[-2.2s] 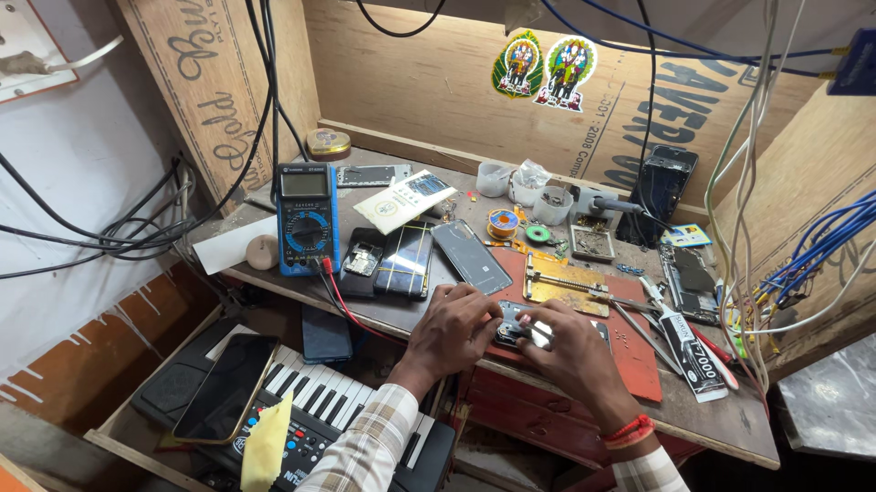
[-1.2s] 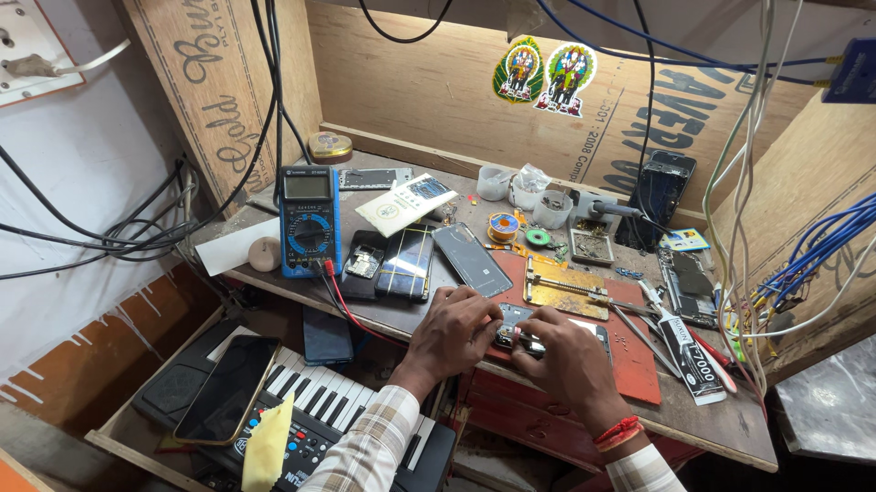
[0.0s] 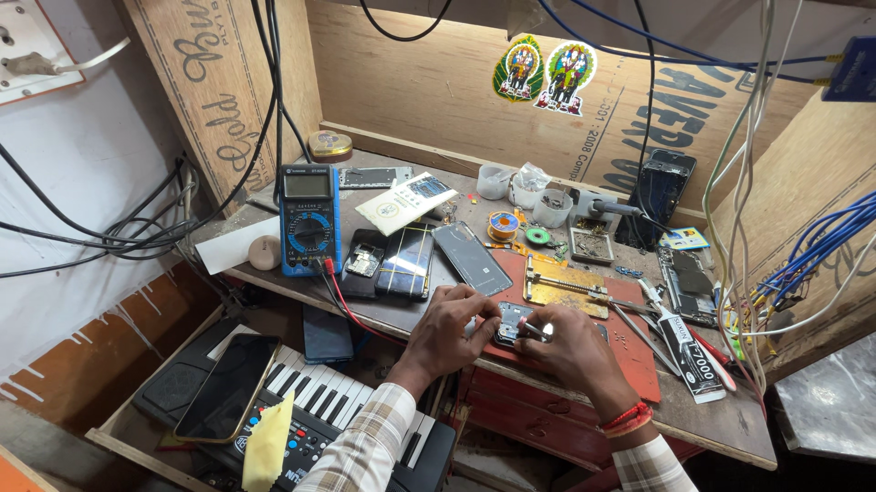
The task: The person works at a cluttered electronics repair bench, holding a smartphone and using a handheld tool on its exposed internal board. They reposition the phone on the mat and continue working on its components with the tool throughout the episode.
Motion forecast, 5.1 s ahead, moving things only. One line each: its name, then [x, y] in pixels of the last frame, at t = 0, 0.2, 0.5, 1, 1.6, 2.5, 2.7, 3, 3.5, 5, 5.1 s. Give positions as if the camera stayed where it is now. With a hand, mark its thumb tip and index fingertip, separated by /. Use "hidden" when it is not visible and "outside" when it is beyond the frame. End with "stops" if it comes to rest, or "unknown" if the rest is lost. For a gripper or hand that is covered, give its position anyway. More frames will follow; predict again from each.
silver precision screwdriver: [535, 329] [536, 328] [535, 325] [539, 314] [547, 292] [531, 296] [528, 298] [529, 293] [531, 294] [538, 335] [538, 335]
right hand: [519, 347]/[529, 333] [519, 350]/[534, 326] [520, 352]/[533, 333] [525, 328]/[532, 314] [546, 288]/[566, 266] [524, 294]/[551, 274] [518, 298]/[548, 271] [520, 301]/[546, 268] [521, 304]/[546, 265] [518, 350]/[524, 333] [519, 350]/[526, 334]

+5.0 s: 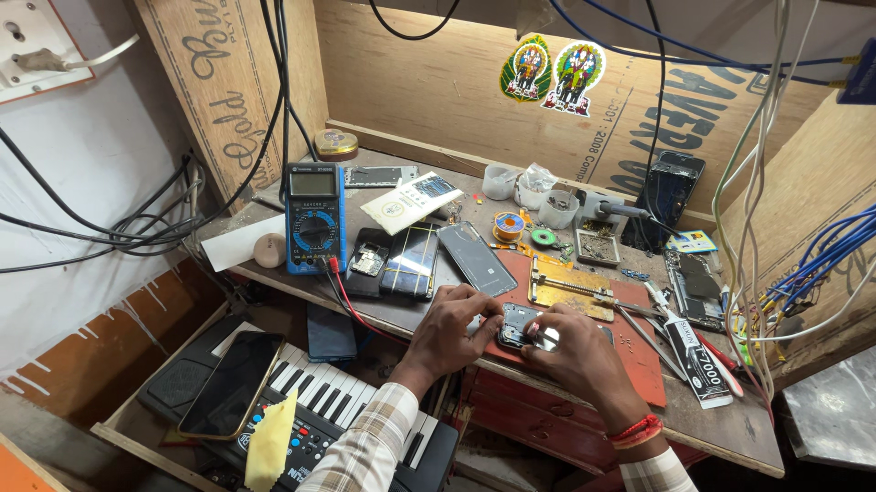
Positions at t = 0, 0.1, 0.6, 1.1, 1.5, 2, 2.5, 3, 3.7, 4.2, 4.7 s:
silver precision screwdriver: [543, 336] [543, 336] [543, 328] [505, 268] [532, 265] [698, 362] [691, 370] [714, 350] [690, 333] [674, 333] [667, 330]
left hand: [499, 322]/[497, 314] [499, 321]/[497, 314] [489, 302]/[483, 301] [472, 281]/[468, 281] [473, 282]/[469, 282] [483, 281]/[481, 276] [475, 269]/[480, 264] [484, 294]/[478, 289] [516, 350]/[505, 303] [514, 359]/[508, 305] [513, 357]/[506, 311]
right hand: [523, 351]/[530, 334] [524, 352]/[531, 335] [527, 343]/[538, 323] [493, 287]/[502, 269] [515, 279]/[524, 268] [749, 346]/[700, 335] [739, 347]/[689, 339] [710, 330]/[722, 319] [673, 330]/[736, 306] [661, 325]/[709, 304] [653, 330]/[710, 300]

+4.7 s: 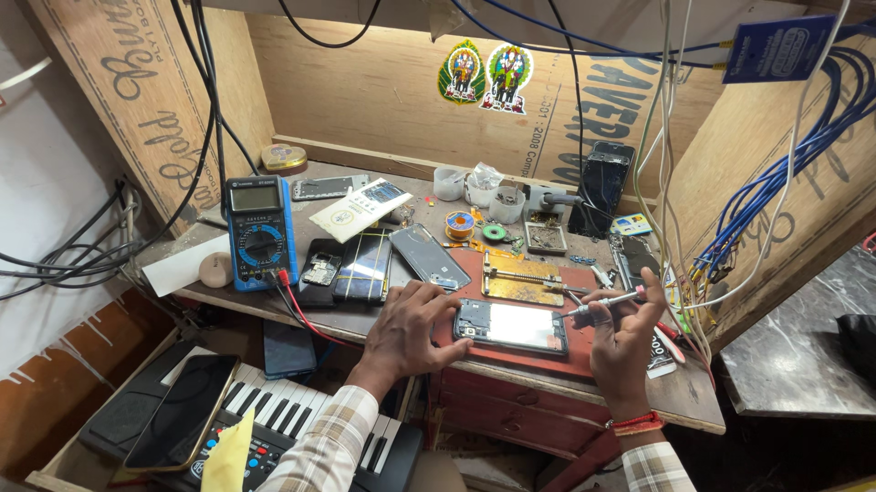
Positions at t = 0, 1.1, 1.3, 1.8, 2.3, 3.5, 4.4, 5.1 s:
silver precision screwdriver: [605, 303] [526, 286] [525, 288] [524, 285] [512, 277] [505, 279] [500, 279] [508, 274]
right hand: [593, 305]/[640, 271] [515, 291]/[539, 252] [514, 293]/[539, 255] [511, 291]/[531, 249] [502, 288]/[517, 247] [489, 297]/[508, 248] [497, 301]/[501, 244] [497, 297]/[515, 238]

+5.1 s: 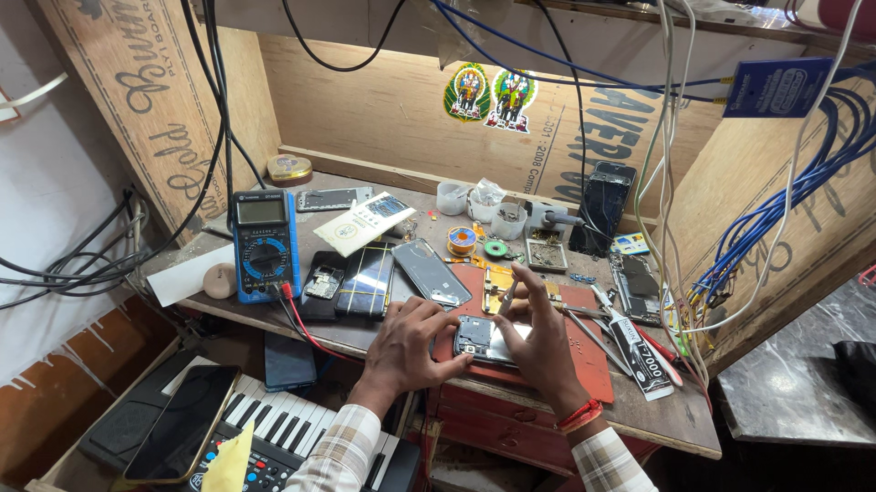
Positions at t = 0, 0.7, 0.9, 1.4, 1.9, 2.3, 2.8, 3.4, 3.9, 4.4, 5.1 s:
silver precision screwdriver: [508, 298] [527, 296] [517, 297] [515, 299] [516, 299] [523, 299] [625, 313] [620, 322] [621, 322] [630, 323] [636, 324]
left hand: [467, 362]/[455, 322] [468, 364]/[455, 324] [466, 363]/[453, 323] [466, 363]/[454, 323] [466, 363]/[454, 322] [465, 363]/[453, 322] [465, 362]/[454, 323] [561, 407]/[543, 338] [597, 417]/[569, 349] [599, 416]/[567, 353] [578, 357]/[579, 336]
right hand: [496, 320]/[515, 263] [506, 318]/[542, 264] [499, 319]/[530, 264] [501, 322]/[525, 267] [501, 321]/[529, 268] [511, 314]/[543, 263] [599, 324]/[653, 283] [600, 331]/[654, 291] [598, 332]/[653, 292] [608, 331]/[667, 295] [609, 333]/[670, 297]

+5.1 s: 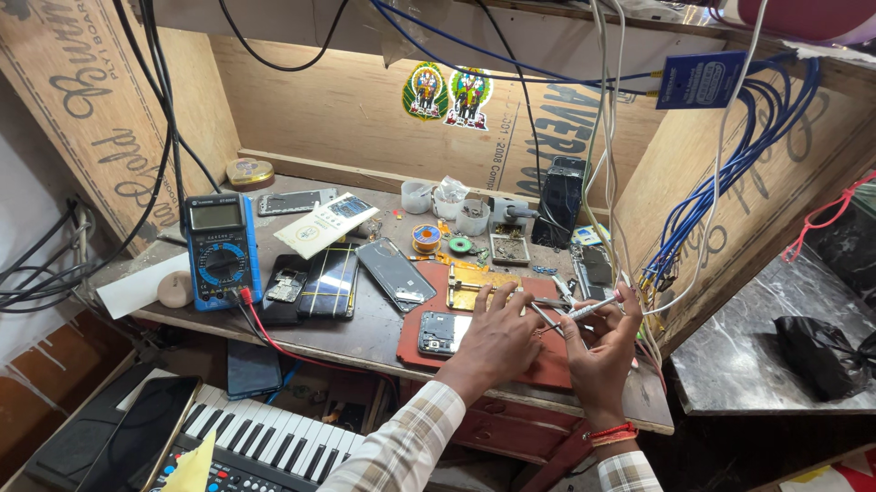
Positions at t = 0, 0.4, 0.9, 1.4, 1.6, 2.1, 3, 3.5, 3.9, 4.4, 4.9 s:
silver precision screwdriver: [589, 310] [600, 310] [595, 309] [571, 310] [563, 298] [475, 279] [460, 278] [462, 276] [461, 277] [462, 275] [467, 274]
left hand: [538, 345]/[538, 325] [542, 329]/[540, 324] [477, 301]/[476, 298] [414, 303]/[407, 306] [417, 316]/[412, 311] [431, 331]/[419, 313] stops
right hand: [564, 320]/[619, 282] [575, 317]/[636, 286] [569, 319]/[627, 284] [552, 320]/[600, 279] [541, 310]/[589, 269] [465, 294]/[488, 248] [454, 293]/[460, 250] [458, 292]/[462, 240] [455, 289]/[461, 237] [452, 291]/[464, 236] [456, 292]/[473, 237]

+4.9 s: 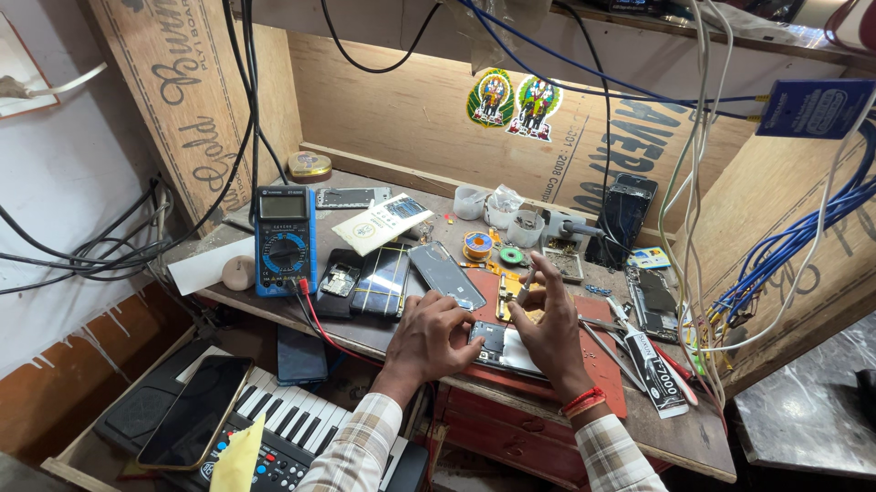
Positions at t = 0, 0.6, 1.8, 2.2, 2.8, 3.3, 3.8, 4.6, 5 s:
silver precision screwdriver: [524, 290] [522, 293] [519, 295] [619, 312] [666, 334] stops
left hand: [480, 342]/[466, 328] [480, 342]/[467, 327] [481, 340]/[474, 326] [476, 336]/[470, 332] [590, 352]/[585, 353] [576, 355]/[579, 347] [591, 354]/[591, 347] [585, 366]/[585, 361] [577, 355]/[571, 346]
right hand: [510, 307]/[534, 253] [510, 310]/[533, 255] [502, 306]/[541, 258] [594, 320]/[652, 281] [636, 337]/[707, 313] stops

